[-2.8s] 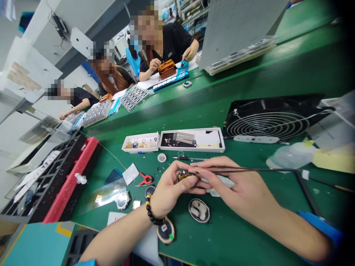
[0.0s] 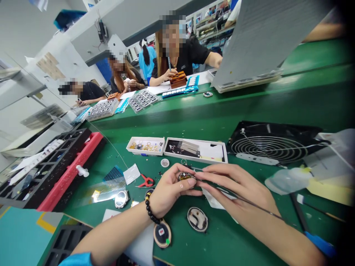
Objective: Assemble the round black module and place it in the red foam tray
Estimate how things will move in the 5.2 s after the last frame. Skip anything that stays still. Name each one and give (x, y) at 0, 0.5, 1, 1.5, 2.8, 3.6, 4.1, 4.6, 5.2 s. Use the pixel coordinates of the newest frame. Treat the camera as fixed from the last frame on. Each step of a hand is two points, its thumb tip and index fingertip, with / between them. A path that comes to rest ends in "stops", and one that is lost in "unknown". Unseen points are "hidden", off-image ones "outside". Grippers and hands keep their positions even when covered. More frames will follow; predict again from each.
round module body with exposed circuitry: (186, 178) (189, 182) (191, 183) (191, 184) (191, 183) (191, 184) (191, 185) (192, 186) (192, 188)
long black tweezers: (233, 195) (245, 209) (243, 199) (244, 201) (231, 190) (237, 198) (243, 203) (245, 207) (248, 213)
left hand: (198, 181)/(192, 175) (197, 181)/(195, 175) (199, 183)/(195, 176) (199, 183)/(195, 177) (200, 182)/(195, 177) (199, 183)/(197, 178) (199, 184)/(197, 179) (198, 184)/(197, 179) (200, 188)/(198, 182)
right hand: (208, 182)/(198, 177) (211, 187)/(200, 185) (211, 185)/(203, 186) (210, 186)/(203, 186) (207, 183)/(201, 183) (208, 185)/(201, 187) (211, 188)/(202, 188) (209, 190)/(199, 187) (213, 193)/(203, 193)

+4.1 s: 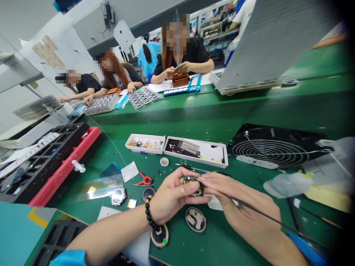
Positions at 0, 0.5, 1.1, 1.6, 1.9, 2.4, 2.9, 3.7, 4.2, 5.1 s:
round module body with exposed circuitry: (193, 185) (194, 187) (194, 189) (196, 191) (197, 192) (194, 190) (194, 189) (192, 188) (192, 187) (187, 182)
long black tweezers: (247, 206) (249, 211) (252, 216) (253, 223) (256, 226) (247, 207) (247, 204) (247, 207) (248, 208) (248, 183)
left hand: (202, 185)/(198, 179) (201, 185)/(199, 180) (203, 189)/(200, 183) (202, 192)/(201, 185) (204, 194)/(203, 187) (202, 191)/(202, 183) (203, 191)/(199, 184) (204, 191)/(199, 183) (204, 192)/(199, 184) (192, 172)/(191, 177)
right hand: (213, 189)/(204, 189) (210, 191)/(202, 188) (215, 195)/(205, 194) (218, 199)/(207, 199) (219, 202)/(208, 202) (215, 194)/(207, 191) (217, 192)/(207, 191) (217, 193)/(207, 194) (216, 194)/(206, 194) (218, 175)/(213, 173)

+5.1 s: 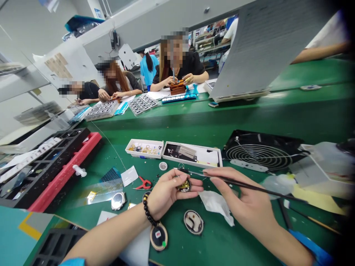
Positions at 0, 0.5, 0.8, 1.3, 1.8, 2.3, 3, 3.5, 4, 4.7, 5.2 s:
round module body with exposed circuitry: (184, 185) (172, 170) (164, 164) (166, 164) (169, 169) (172, 174) (175, 178) (178, 180) (181, 181) (183, 183) (184, 183)
round black cover with green sticker: (194, 222) (194, 222) (194, 222) (191, 215) (193, 204) (192, 190) (193, 186) (197, 191) (216, 173) (213, 177) (210, 176)
long black tweezers: (239, 184) (207, 192) (203, 194) (215, 200) stops
left hand: (189, 175)/(188, 180) (175, 163)/(178, 164) (166, 156)/(168, 156) (170, 161)/(171, 156) (175, 166)/(175, 162) (177, 170)/(178, 165) (190, 188)/(185, 171) (193, 189)/(189, 174) (181, 174)/(194, 173) (184, 182)/(194, 175) (182, 184)/(196, 177)
right hand: (212, 178)/(207, 175) (208, 193)/(201, 193) (210, 194)/(207, 190) (194, 221)/(191, 211) (194, 197)/(205, 213) (196, 193)/(201, 201) (206, 188)/(191, 181) (195, 184)/(192, 178) (208, 174)/(207, 169) (203, 176)/(206, 176) (202, 175)/(199, 171)

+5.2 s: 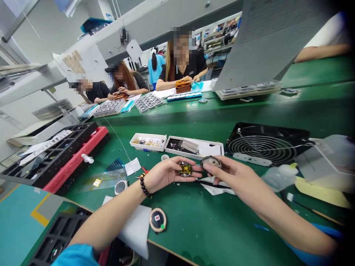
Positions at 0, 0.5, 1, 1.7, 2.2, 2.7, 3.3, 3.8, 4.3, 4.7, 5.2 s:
round module body with exposed circuitry: (185, 169) (185, 169) (186, 169) (189, 177) (189, 173) (190, 174) stops
round black cover with green sticker: (211, 164) (211, 166) (210, 168) (206, 172) (205, 173) (204, 172) (204, 175) (204, 175) (204, 176) (202, 176) (195, 178)
left hand: (182, 170)/(196, 164) (181, 170)/(195, 164) (181, 171)/(196, 165) (186, 175)/(196, 170) (197, 179)/(195, 171) (202, 184)/(199, 176) (202, 180)/(204, 178) (202, 179)/(204, 177) (201, 178)/(204, 178) (199, 174)/(201, 175) (195, 168)/(194, 170)
right hand: (202, 163)/(200, 161) (201, 166)/(200, 163) (200, 168)/(199, 164) (198, 172)/(200, 170) (197, 175)/(198, 173) (198, 174)/(199, 172) (199, 175)/(199, 174) (199, 174)/(199, 174) (200, 176)/(199, 176) (198, 177)/(197, 174) (194, 183)/(193, 174)

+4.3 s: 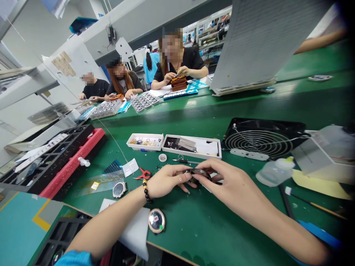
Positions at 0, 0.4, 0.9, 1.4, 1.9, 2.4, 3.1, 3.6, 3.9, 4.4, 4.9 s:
round module body with exposed circuitry: (189, 175) (188, 174) (188, 174) (196, 175) (190, 170) stops
round black cover with green sticker: (200, 174) (198, 174) (192, 177) (197, 173) (191, 167) (191, 169) stops
left hand: (197, 176)/(201, 176) (195, 172)/(198, 173) (192, 166)/(191, 168) (195, 170)/(201, 173) (194, 174)/(190, 167) (189, 178)/(193, 162) (191, 177)/(198, 159) (192, 176)/(197, 161) (195, 179)/(199, 162) (190, 175)/(194, 160) (193, 177)/(196, 161)
right hand: (197, 174)/(196, 174) (195, 175)/(193, 172) (191, 182)/(190, 172) (191, 178)/(196, 167) (195, 171)/(194, 171) (190, 177)/(195, 175) (196, 173)/(195, 169) (194, 175)/(196, 171) (194, 176)/(197, 175) (195, 175)/(194, 167) (195, 175)/(194, 168)

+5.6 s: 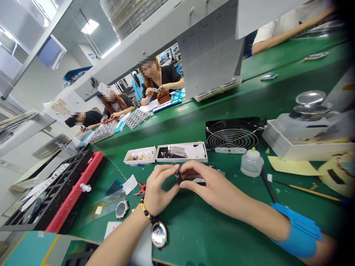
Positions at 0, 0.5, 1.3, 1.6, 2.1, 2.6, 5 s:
round module body with exposed circuitry: (177, 177) (177, 176) (179, 178) (178, 183) (182, 184) (180, 183) hidden
left hand: (179, 182)/(180, 168) (180, 182)/(179, 167) (182, 187)/(173, 167) (184, 188)/(181, 171) (188, 195)/(182, 171) (188, 195)/(182, 172) unknown
right hand: (180, 181)/(179, 175) (180, 181)/(178, 175) (182, 175)/(182, 176) (181, 176)/(183, 178) (181, 169)/(170, 173) (181, 170)/(171, 174) unknown

